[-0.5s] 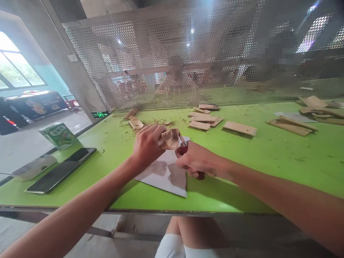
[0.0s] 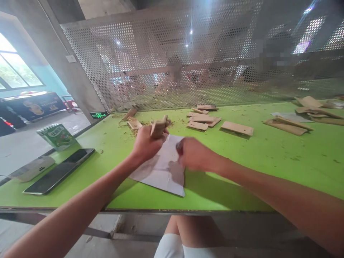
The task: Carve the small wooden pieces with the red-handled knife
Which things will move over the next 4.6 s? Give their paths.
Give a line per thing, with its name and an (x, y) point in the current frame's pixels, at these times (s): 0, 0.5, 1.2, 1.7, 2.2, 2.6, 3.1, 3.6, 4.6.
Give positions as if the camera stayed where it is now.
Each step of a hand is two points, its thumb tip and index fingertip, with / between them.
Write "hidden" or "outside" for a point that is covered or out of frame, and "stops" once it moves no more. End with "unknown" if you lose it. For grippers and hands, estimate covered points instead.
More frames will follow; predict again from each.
curved bamboo piece: (145, 133) (123, 126) (166, 131) (169, 134) (169, 133) (169, 133) (172, 135) (163, 136) (162, 138)
red-handled carving knife: (181, 147) (209, 117) (205, 135) (205, 136) (205, 135) (205, 135) (204, 132) (205, 127) (203, 126)
right hand: (178, 165)/(180, 163) (204, 128)/(209, 128) (207, 140)/(204, 137) (207, 139)/(204, 137) (208, 139)/(204, 134) (207, 139)/(204, 134) (207, 138)/(203, 138) (204, 129)/(201, 130) (199, 128)/(196, 128)

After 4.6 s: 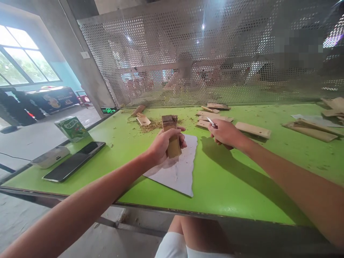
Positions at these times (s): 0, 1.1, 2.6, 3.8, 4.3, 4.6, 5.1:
curved bamboo piece: (171, 135) (177, 133) (175, 133) (176, 139) (181, 147) (185, 139) (196, 143)
red-handled carving knife: (214, 125) (213, 127) (212, 127) (211, 126) (213, 130) (216, 133) (222, 142)
left hand: (181, 131)/(183, 130) (190, 141)/(186, 138) (190, 142)/(184, 136) (182, 151)/(189, 134) (197, 149)/(200, 146) (193, 148)/(194, 145) (180, 144)/(184, 148)
right hand: (209, 127)/(206, 127) (210, 131)/(214, 133) (208, 132)/(214, 134) (206, 132)/(206, 129) (192, 135)/(181, 139) (191, 128)/(187, 126) (189, 148)/(187, 142)

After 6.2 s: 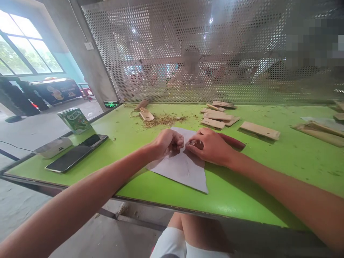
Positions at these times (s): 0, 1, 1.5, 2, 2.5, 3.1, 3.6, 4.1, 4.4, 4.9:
left hand: (180, 144)/(177, 145) (183, 142)/(179, 145) (180, 128)/(182, 137) (182, 124)/(181, 132) (179, 128)/(183, 135) (190, 132)/(185, 140) (185, 128)/(184, 139) (179, 126)/(184, 140) (177, 124)/(186, 141) (172, 118)/(184, 142)

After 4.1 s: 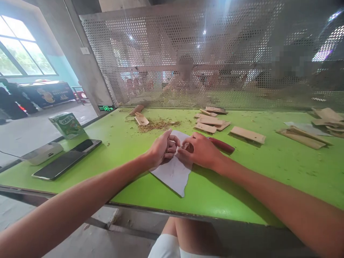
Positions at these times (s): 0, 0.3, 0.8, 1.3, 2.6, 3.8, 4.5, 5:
curved bamboo piece: (189, 148) (189, 148) (189, 149) (189, 151) (190, 149) (189, 149) (186, 153) (187, 154)
left hand: (172, 131)/(177, 145) (170, 129)/(178, 145) (166, 123)/(177, 147) (168, 124)/(177, 148) (186, 142)/(181, 152) (182, 168)/(184, 135) (180, 175)/(183, 146) (181, 174)/(180, 152)

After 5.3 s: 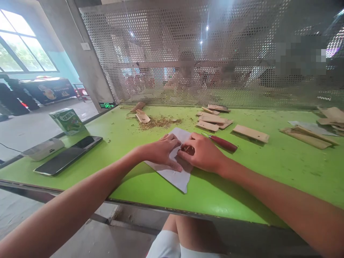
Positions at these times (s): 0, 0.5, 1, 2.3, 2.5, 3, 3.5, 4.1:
curved bamboo piece: (188, 150) (188, 150) (192, 143) (196, 138) (203, 145) (199, 149) (200, 154) (202, 158)
white sandpaper sheet: (172, 161) (172, 161) (176, 158) stops
left hand: (183, 171)/(183, 150) (182, 171)/(183, 149) (179, 129)/(181, 138) (175, 128)/(175, 137) (181, 131)/(180, 136) (185, 131)/(181, 134) (179, 133)/(182, 131) (166, 145)/(170, 143)
right hand: (181, 149)/(184, 149) (180, 148)/(183, 147) (183, 144)/(187, 143) (185, 137)/(187, 135) (194, 122)/(191, 131) (192, 124)/(193, 136) (188, 132)/(187, 133) (184, 149)/(188, 138)

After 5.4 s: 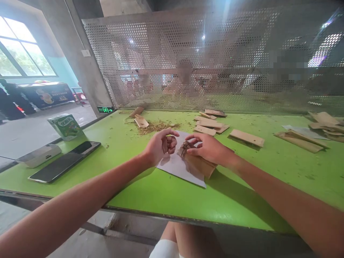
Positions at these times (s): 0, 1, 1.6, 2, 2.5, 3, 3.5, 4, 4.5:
curved bamboo piece: (199, 161) (195, 155) (193, 154) (206, 144) (197, 151) (178, 161) (180, 165) stops
red-handled carving knife: (231, 150) (231, 150) (231, 150) hidden hidden hidden (214, 144) (204, 136) (201, 139)
white sandpaper sheet: (182, 161) (182, 161) (182, 161) (182, 161) (178, 151) (179, 139) stops
left hand: (174, 133)/(177, 136) (172, 128)/(177, 139) (176, 128)/(182, 137) (170, 123)/(186, 140) (181, 157)/(182, 152) (179, 130)/(184, 140) (175, 125)/(186, 144) (183, 134)/(186, 147) (176, 148)/(185, 143)
right hand: (187, 152)/(184, 142) (184, 149)/(175, 148) (184, 159)/(184, 143) (195, 135)/(194, 131) (196, 133)/(197, 136) (190, 151)/(194, 154) (214, 147)/(216, 146) (202, 141)/(203, 140) (196, 142)/(203, 145)

